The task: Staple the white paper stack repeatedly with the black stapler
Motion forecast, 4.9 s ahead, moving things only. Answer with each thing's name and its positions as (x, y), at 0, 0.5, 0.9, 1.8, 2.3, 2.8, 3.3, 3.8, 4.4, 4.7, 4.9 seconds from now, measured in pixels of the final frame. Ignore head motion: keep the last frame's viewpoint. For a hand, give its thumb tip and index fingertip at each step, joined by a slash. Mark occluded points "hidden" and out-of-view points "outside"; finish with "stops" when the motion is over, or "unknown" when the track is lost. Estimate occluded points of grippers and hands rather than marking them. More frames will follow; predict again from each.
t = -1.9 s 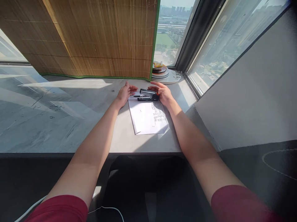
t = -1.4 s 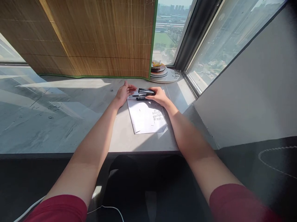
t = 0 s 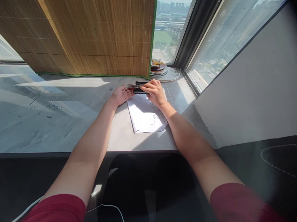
black stapler: (141, 88) (144, 86) (147, 93) (143, 101) (143, 101) (143, 101) (143, 101) (142, 101) (146, 91) stops
strip of metal staples: hidden (131, 92) (133, 91) (138, 90) (138, 90) hidden hidden hidden (123, 86) (127, 86) (130, 90)
left hand: (126, 82)/(134, 85) (130, 88)/(134, 85) (132, 90)/(135, 86) (140, 87)/(136, 87) (139, 85)/(137, 88) (121, 92)/(120, 88) (121, 90)/(123, 84) (125, 84)/(127, 83) (128, 82)/(129, 85) (133, 86)/(133, 86) (135, 91)/(135, 90)
right hand: (144, 91)/(137, 89) (145, 89)/(143, 85) (146, 95)/(147, 90) (143, 92)/(139, 95) (144, 90)/(139, 92) (163, 90)/(161, 86) (160, 85)/(158, 85) (144, 106)/(142, 99) (146, 94)/(148, 91) stops

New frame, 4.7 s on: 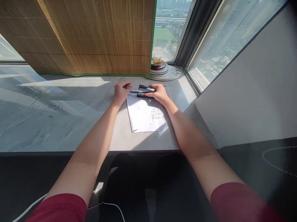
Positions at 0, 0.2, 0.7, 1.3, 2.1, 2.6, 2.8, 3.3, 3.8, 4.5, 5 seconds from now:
black stapler: (146, 91) (146, 92) (146, 92) (148, 90) (151, 88) (151, 87) (151, 87) (151, 87) (150, 89) (147, 91) (147, 93)
strip of metal staples: (127, 86) (130, 89) (131, 91) (133, 89) (131, 87) hidden hidden hidden hidden hidden hidden
left hand: (133, 85)/(133, 85) (135, 90)/(135, 89) (138, 93)/(137, 92) (139, 91)/(137, 90) (137, 88)/(135, 86) (136, 86)/(134, 86) (136, 86)/(133, 86) (135, 86)/(131, 88) (137, 89)/(133, 90) (140, 92)/(136, 93) (142, 96)/(140, 94)
right hand: (146, 94)/(147, 91) (145, 94)/(147, 91) (146, 95)/(146, 90) (147, 91)/(148, 88) (150, 89)/(151, 85) (151, 89)/(151, 84) (151, 89)/(151, 84) (151, 89)/(151, 85) (150, 91)/(150, 87) (147, 94)/(147, 88) (147, 96)/(147, 90)

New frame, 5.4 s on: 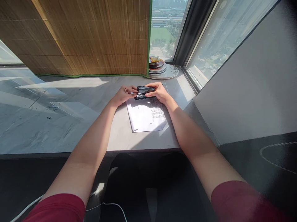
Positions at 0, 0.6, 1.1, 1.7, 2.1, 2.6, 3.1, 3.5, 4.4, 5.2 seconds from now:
black stapler: (145, 93) (144, 93) (144, 93) (152, 84) (155, 83) (181, 111) (173, 116) (163, 116) stops
white paper stack: (146, 113) (146, 113) (146, 113) (147, 111) (144, 109) (141, 106) (140, 107) stops
left hand: (141, 97)/(138, 95) (140, 96)/(137, 96) (140, 95)/(137, 96) (134, 92)/(134, 91) (133, 88)/(132, 89) (131, 85)/(129, 86) (132, 86)/(130, 87) stops
right hand: (145, 96)/(145, 89) (144, 97)/(144, 89) (143, 96)/(144, 89) (149, 83)/(151, 81) (153, 85)/(154, 81) (178, 113)/(180, 107) (167, 121)/(166, 113) (157, 120)/(155, 115) (157, 117)/(151, 115) (155, 117)/(150, 114)

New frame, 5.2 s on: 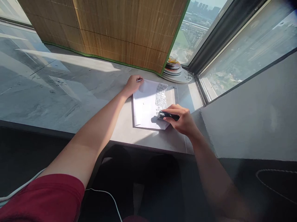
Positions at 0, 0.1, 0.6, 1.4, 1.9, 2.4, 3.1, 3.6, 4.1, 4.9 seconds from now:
black stapler: (168, 116) (168, 116) (169, 117) (163, 117) (168, 116) (188, 107) (172, 102) (172, 106) stops
white paper stack: (149, 105) (149, 105) (150, 105) (149, 105) (149, 106) (149, 107) (167, 116) (168, 118) (156, 115) (137, 112)
left hand: (144, 81)/(143, 82) (144, 81)/(143, 82) (144, 81)/(144, 82) (144, 81)/(143, 82) (144, 82)/(144, 83) (144, 84)/(144, 84) (143, 80)/(144, 83) (140, 75)/(139, 83) (118, 58)/(117, 74) (97, 52)/(104, 72)
right hand: (164, 117)/(160, 113) (164, 117)/(159, 113) (163, 117)/(159, 114) (165, 117)/(158, 118) (166, 119)/(162, 111) (182, 110)/(188, 109) (169, 106)/(177, 106) (176, 89)/(176, 89) unknown

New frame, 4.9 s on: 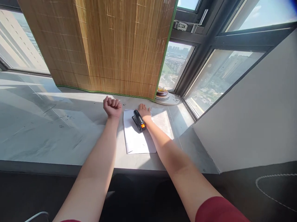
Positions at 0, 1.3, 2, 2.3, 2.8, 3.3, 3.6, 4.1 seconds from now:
black stapler: (139, 121) (149, 123) (153, 115) stops
white paper stack: (138, 134) (153, 136) stops
left hand: (105, 93)/(110, 105) (140, 111)/(142, 112) (138, 112)/(140, 113) (140, 111)/(142, 112) (143, 105)/(142, 110) (142, 103)/(141, 110) stops
right hand: (137, 108)/(140, 104) (148, 128)/(151, 123) (155, 115)/(153, 112) (154, 115)/(153, 112) (162, 112)/(160, 111) (160, 115)/(160, 113) stops

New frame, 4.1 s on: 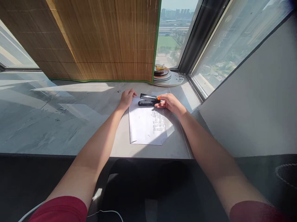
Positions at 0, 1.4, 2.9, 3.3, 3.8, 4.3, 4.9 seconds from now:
black stapler: (149, 101) (148, 100) (147, 93) (146, 94) (146, 94) (154, 92) (145, 107)
left hand: (135, 87)/(135, 96) (133, 87)/(135, 96) (136, 91)/(139, 90) (137, 92)/(139, 91) (136, 93)/(138, 90) (135, 93)/(138, 89) (144, 96)/(142, 94)
right hand: (157, 98)/(158, 97) (152, 102)/(150, 98) (149, 101)/(145, 98) (148, 102)/(144, 100) (148, 100)/(144, 100) (157, 93)/(158, 88) (149, 107)/(149, 102)

